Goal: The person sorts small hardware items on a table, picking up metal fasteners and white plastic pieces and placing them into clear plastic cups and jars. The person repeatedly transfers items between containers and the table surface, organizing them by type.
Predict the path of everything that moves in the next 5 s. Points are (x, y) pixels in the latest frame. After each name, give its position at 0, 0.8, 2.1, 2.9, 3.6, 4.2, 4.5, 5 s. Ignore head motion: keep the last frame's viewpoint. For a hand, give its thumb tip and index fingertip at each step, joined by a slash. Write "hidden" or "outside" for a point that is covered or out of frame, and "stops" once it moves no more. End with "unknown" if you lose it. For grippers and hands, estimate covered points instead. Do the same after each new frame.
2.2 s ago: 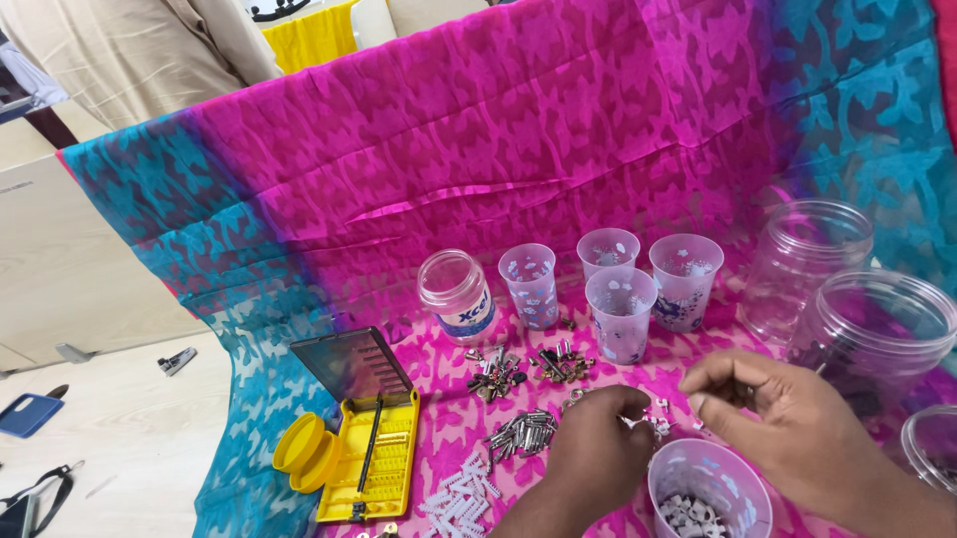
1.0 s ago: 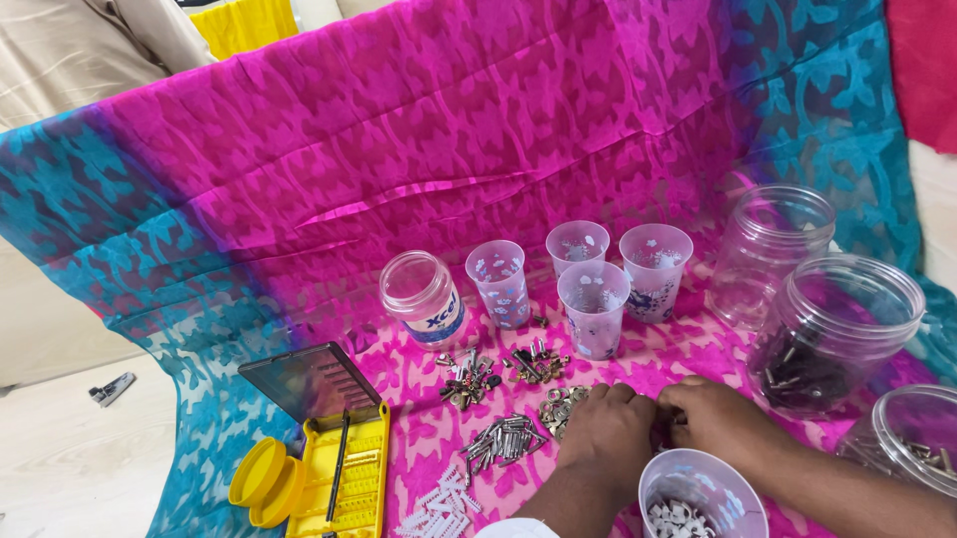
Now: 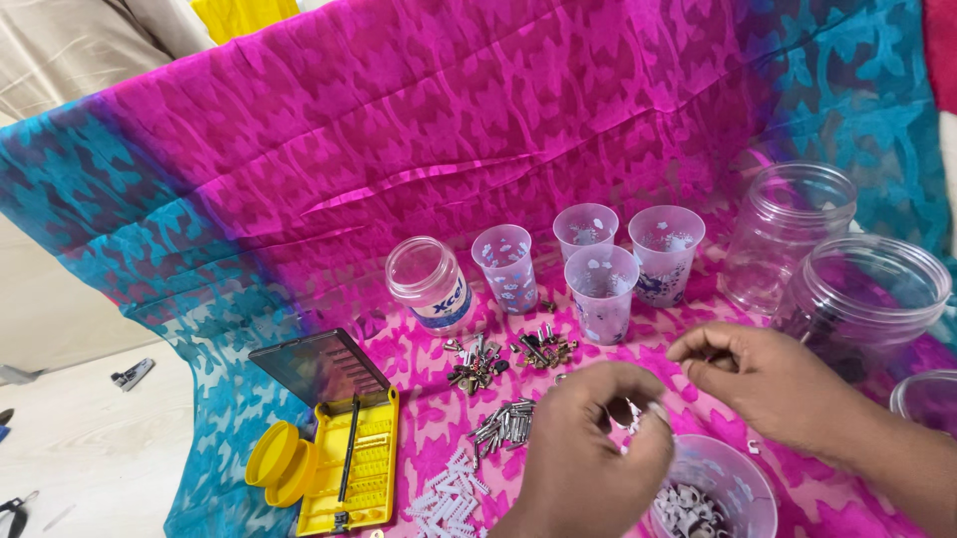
small white plastic cable clip: hidden hidden hidden hidden (648, 398) (691, 351) (667, 491) hidden
left hand: (656, 419)/(656, 394) (664, 428)/(652, 395) (655, 419)/(642, 397) (642, 417)/(634, 393) (612, 358)/(603, 340) (636, 394)/(640, 382) (668, 428)/(667, 402) (683, 445)/(683, 421)
right hand: (686, 374)/(675, 359) (677, 416)/(660, 372) (678, 384)/(653, 342) (662, 413)/(648, 390) (651, 414)/(647, 391) (697, 359)/(693, 350) (690, 501)/(663, 482) (708, 396)/(698, 381)

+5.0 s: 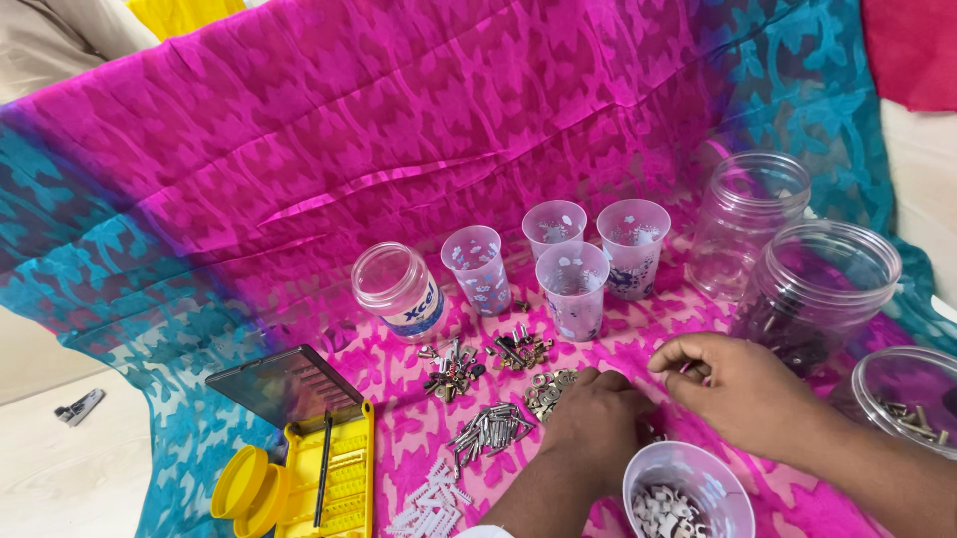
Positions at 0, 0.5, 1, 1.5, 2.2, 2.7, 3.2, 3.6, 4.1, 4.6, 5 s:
left hand: (649, 438)/(647, 414) (633, 427)/(631, 418) (625, 414)/(626, 403) (629, 408)/(622, 389) (634, 453)/(624, 406) (630, 459)/(613, 398) (624, 440)/(623, 417) (624, 441)/(623, 421) (626, 444)/(629, 414) (634, 453)/(643, 423) (636, 453)/(641, 427)
right hand: (669, 387)/(660, 373) (649, 429)/(637, 390) (642, 432)/(642, 398) (640, 452)/(627, 420) (647, 481)/(630, 428) (651, 453)/(632, 416) (651, 418)/(627, 397) (656, 421)/(626, 397) (650, 417)/(626, 391) (649, 417)/(631, 396) (646, 412)/(635, 399)

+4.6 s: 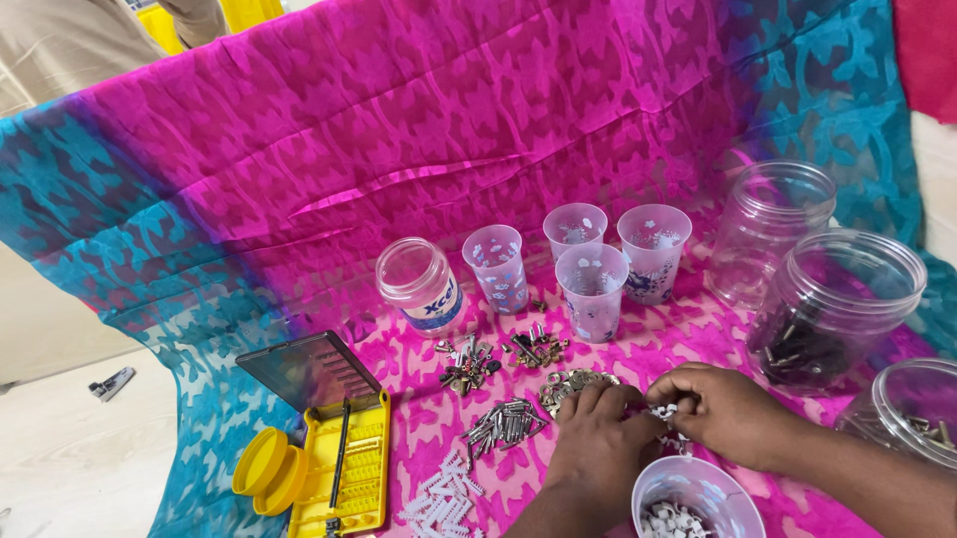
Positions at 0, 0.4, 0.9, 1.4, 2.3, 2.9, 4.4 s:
small bunch of white plastic cable clips: (664, 409) (664, 410) (686, 419) hidden hidden hidden hidden
left hand: (656, 454)/(665, 425) (657, 454)/(663, 429) (658, 457)/(655, 431) (632, 404)/(621, 393) (642, 421)/(643, 404) (658, 445)/(636, 415) (641, 407)/(636, 404)
right hand: (671, 422)/(653, 400) (668, 416)/(657, 403) (693, 437)/(670, 402) (683, 486)/(664, 474) (660, 434)/(636, 399) (662, 411)/(653, 387) (680, 433)/(661, 424)

